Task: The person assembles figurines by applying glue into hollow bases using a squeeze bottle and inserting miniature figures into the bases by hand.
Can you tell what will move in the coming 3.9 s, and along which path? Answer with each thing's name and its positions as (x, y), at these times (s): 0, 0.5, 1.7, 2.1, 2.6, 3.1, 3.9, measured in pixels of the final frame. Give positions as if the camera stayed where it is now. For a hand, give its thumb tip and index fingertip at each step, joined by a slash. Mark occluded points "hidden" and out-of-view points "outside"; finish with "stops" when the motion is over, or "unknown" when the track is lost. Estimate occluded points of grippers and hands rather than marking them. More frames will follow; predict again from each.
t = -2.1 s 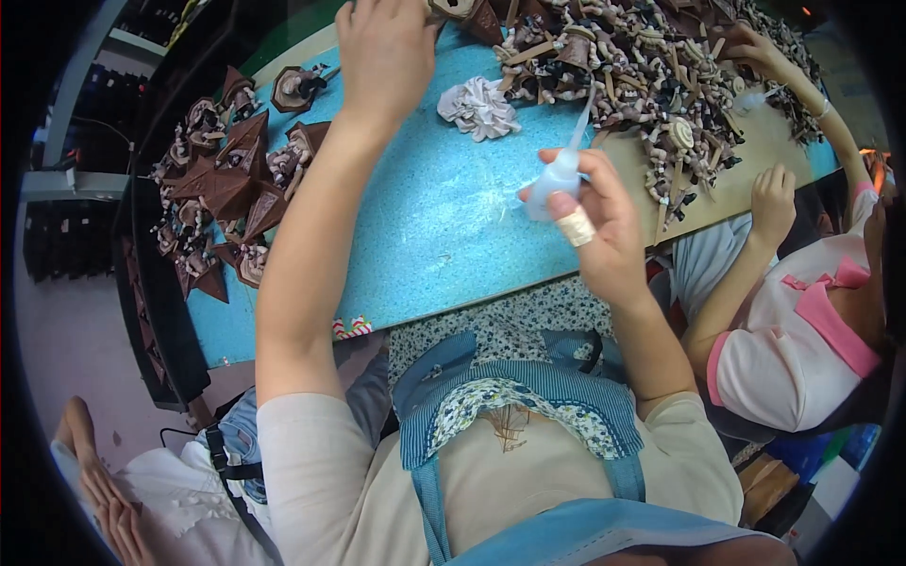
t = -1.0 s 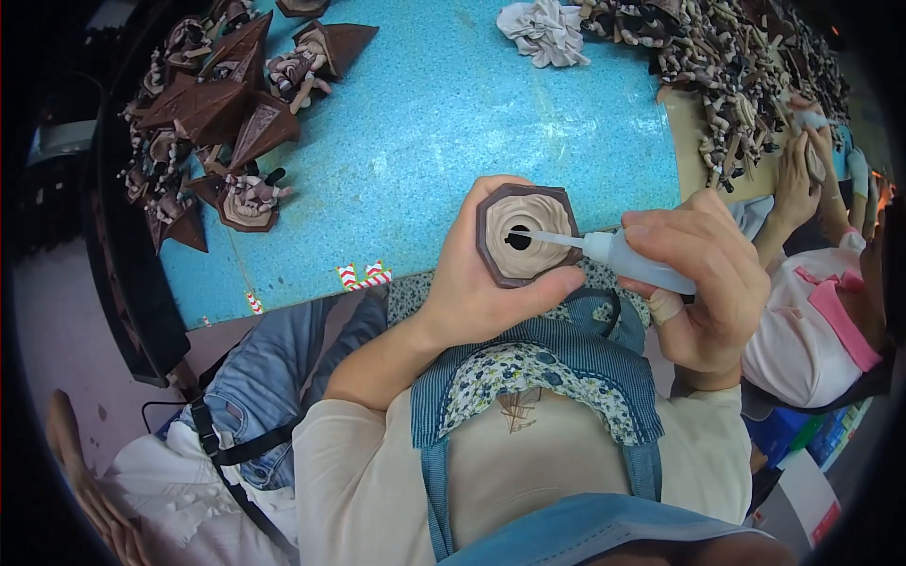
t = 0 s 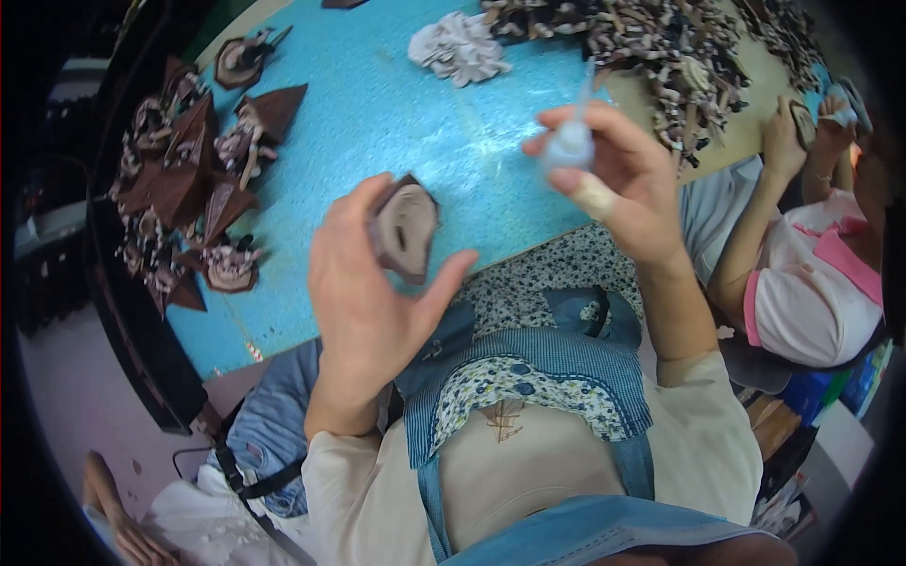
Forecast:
translucent glue squeeze bottle: (569, 147) (468, 111) stops
brown pyramid-shaped hollow base: (405, 231) (323, 223) (470, 237) (500, 241) (519, 269) (517, 265) (524, 242)
miniature figure with wooden stick: hidden hidden (572, 209) (550, 261) (554, 276) (561, 253) (569, 236)
left hand: (461, 265)/(391, 181) (386, 237)/(258, 207) (530, 270)/(455, 191) (550, 257)/(475, 199) (559, 271)/(520, 227) (563, 314)/(539, 222) (578, 271)/(522, 199)
right hand: (562, 167)/(552, 104) (602, 47)/outside (563, 218)/(557, 157) (533, 265)/(530, 220) (550, 293)/(545, 259) (559, 282)/(512, 187) (540, 249)/(565, 217)

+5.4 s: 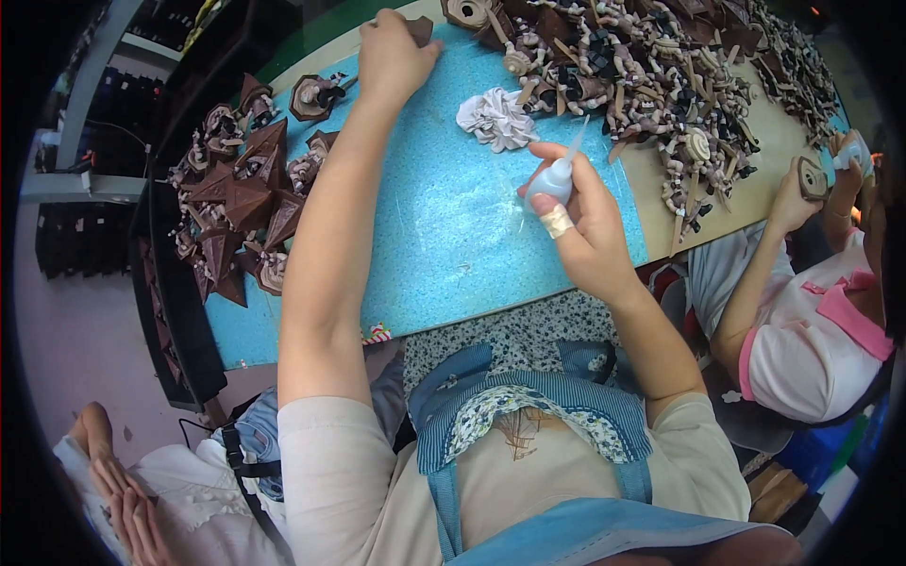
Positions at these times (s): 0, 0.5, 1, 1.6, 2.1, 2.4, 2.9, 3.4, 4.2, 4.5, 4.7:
translucent glue squeeze bottle: (551, 184) (599, 214) (576, 289) (564, 307) (591, 222) (498, 180) stops
brown pyramid-shaped hollow base: (415, 31) (454, 232) (490, 285) (496, 291) (468, 286) (390, 262) (419, 251) (423, 263) (478, 281) (495, 302) (491, 294)
miniature figure with wooden stick: hidden hidden hidden hidden hidden hidden hidden (622, 189) (558, 277) (573, 284) (575, 286)
left hand: (442, 42)/(402, 17) (457, 225)/(460, 198) (534, 326)/(489, 242) (541, 333)/(498, 251) (503, 321)/(462, 249) (432, 300)/(351, 218) (468, 274)/(368, 229) (485, 251)/(383, 261) (541, 316)/(496, 246) (555, 329)/(514, 261) (558, 321)/(515, 260)
right hand: (536, 202)/(535, 161) (592, 232)/(594, 185) (576, 313)/(577, 269) (557, 331)/(572, 287) (582, 244)/(589, 184) (500, 204)/(488, 165) (610, 114)/(583, 79) (608, 214)/(621, 170) (565, 301)/(567, 267) (589, 308)/(572, 252) (570, 316)/(570, 266)

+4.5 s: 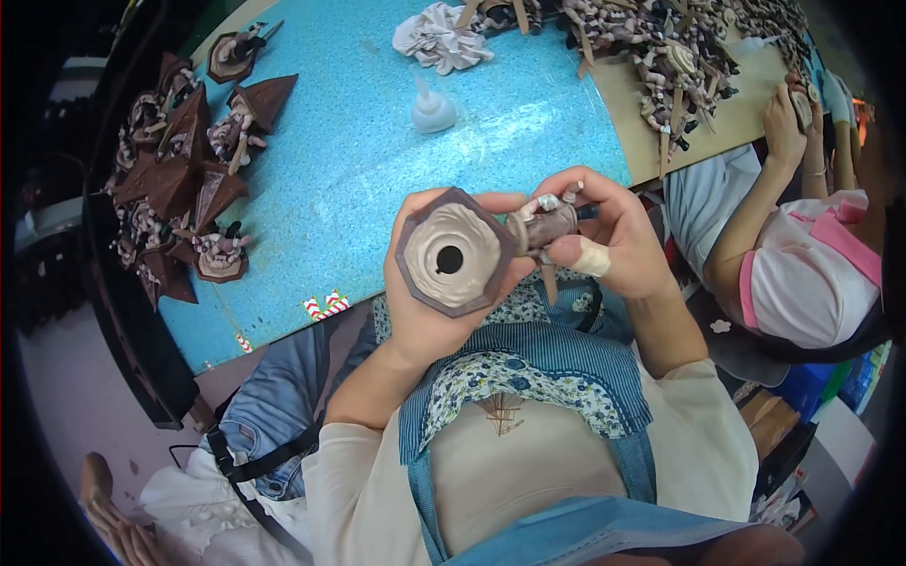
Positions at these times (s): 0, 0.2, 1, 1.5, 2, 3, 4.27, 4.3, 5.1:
translucent glue squeeze bottle: (432, 110) (432, 110) (432, 110) (432, 110) (432, 110) (432, 110) (597, 128) (599, 135) (551, 254)
brown pyramid-shaped hollow base: (453, 255) (448, 246) (466, 248) (515, 268) (499, 268) (490, 297) hidden hidden hidden
miniature figure with wooden stick: (546, 222) (549, 224) (556, 230) (544, 287) (524, 280) (508, 291) hidden hidden hidden
brown pyramid-shaped hollow base: hidden hidden hidden hidden hidden hidden (402, 180) (411, 193) (455, 247)
left hand: (531, 278)/(470, 202) (533, 268)/(471, 201) (519, 299)/(467, 198) (550, 304)/(523, 224) (547, 303)/(514, 220) (477, 363)/(526, 266) (341, 120)/(366, 118) (368, 144)/(396, 137) (514, 303)/(471, 201)
right hand: (570, 250)/(539, 184) (548, 262)/(540, 201) (542, 264)/(547, 209) (545, 292)/(540, 269) (522, 292)/(513, 268) (534, 270)/(489, 281) (586, 151)/(575, 92) (588, 158)/(576, 102) (558, 283)/(551, 226)

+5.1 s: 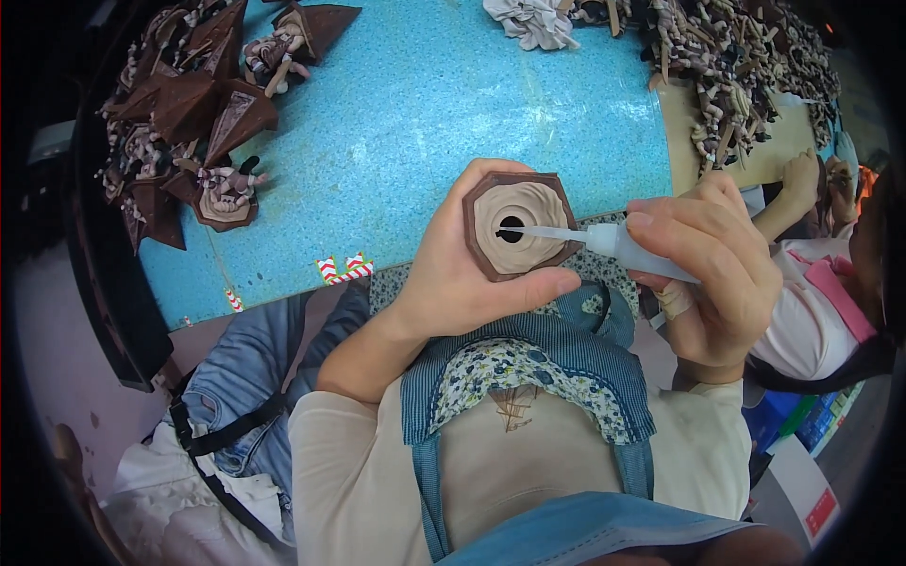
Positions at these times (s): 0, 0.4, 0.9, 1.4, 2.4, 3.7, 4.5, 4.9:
translucent glue squeeze bottle: (640, 248) (641, 252) (637, 246) (668, 176) (452, 23) stops
brown pyramid-shaped hollow base: (518, 225) (523, 228) (522, 229) (492, 218) (371, 115) (447, 211) (548, 229) (554, 251)
miniature figure with wooden stick: hidden hidden hidden hidden outside (559, 195) (603, 231) (587, 267)
left hand: (574, 293)/(539, 181) (577, 293)/(542, 187) (573, 289)/(540, 195) (549, 279)/(498, 175) (448, 111)/(300, 109) (538, 226)/(486, 163) (586, 285)/(563, 179) (590, 291)/(569, 198)
right hand: (635, 277)/(645, 221) (633, 283)/(647, 229) (629, 276)/(642, 229) (659, 194)/(667, 154) outside (555, 225)/(548, 176) (583, 257)/(601, 218) (563, 284)/(582, 249)

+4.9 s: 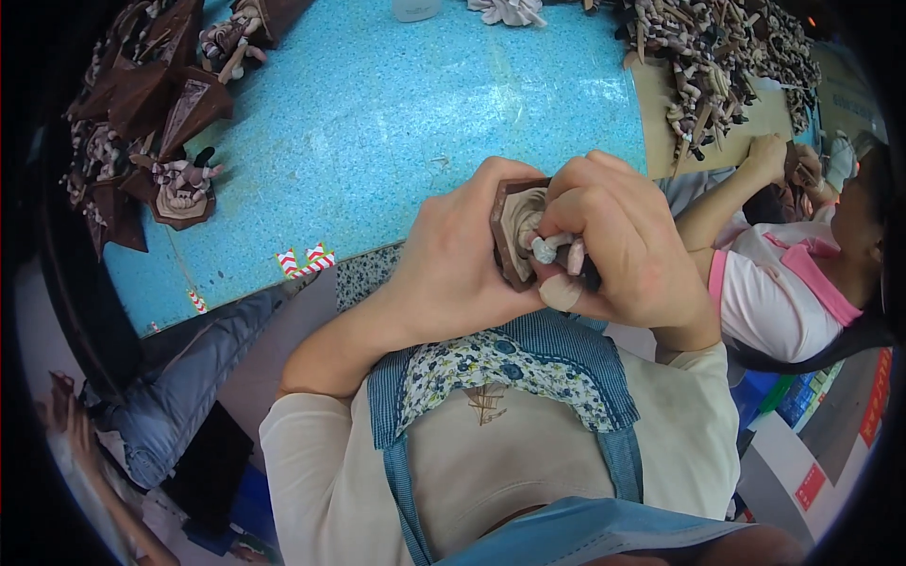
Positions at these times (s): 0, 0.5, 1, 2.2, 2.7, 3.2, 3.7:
translucent glue squeeze bottle: (415, 6) (415, 6) (415, 6) (571, 18) (662, 116) (639, 179) (627, 228)
miniature figure with wooden stick: (561, 249) (574, 243) (556, 230) hidden hidden hidden hidden
brown pyramid-shaped hollow base: outside outside outside outside (449, 82) (465, 182) (484, 204)
left hand: (563, 274)/(539, 177) (567, 294)/(558, 194) (554, 261)/(525, 169) outside (456, 105)/(451, 69) (503, 238)/(450, 114) (528, 271)/(493, 147)
right hand: (535, 268)/(555, 230) (551, 267)/(569, 231) (541, 259)/(545, 214) (553, 35)/outside (659, 128)/(653, 87) (626, 204)/(647, 147) (608, 275)/(643, 207)

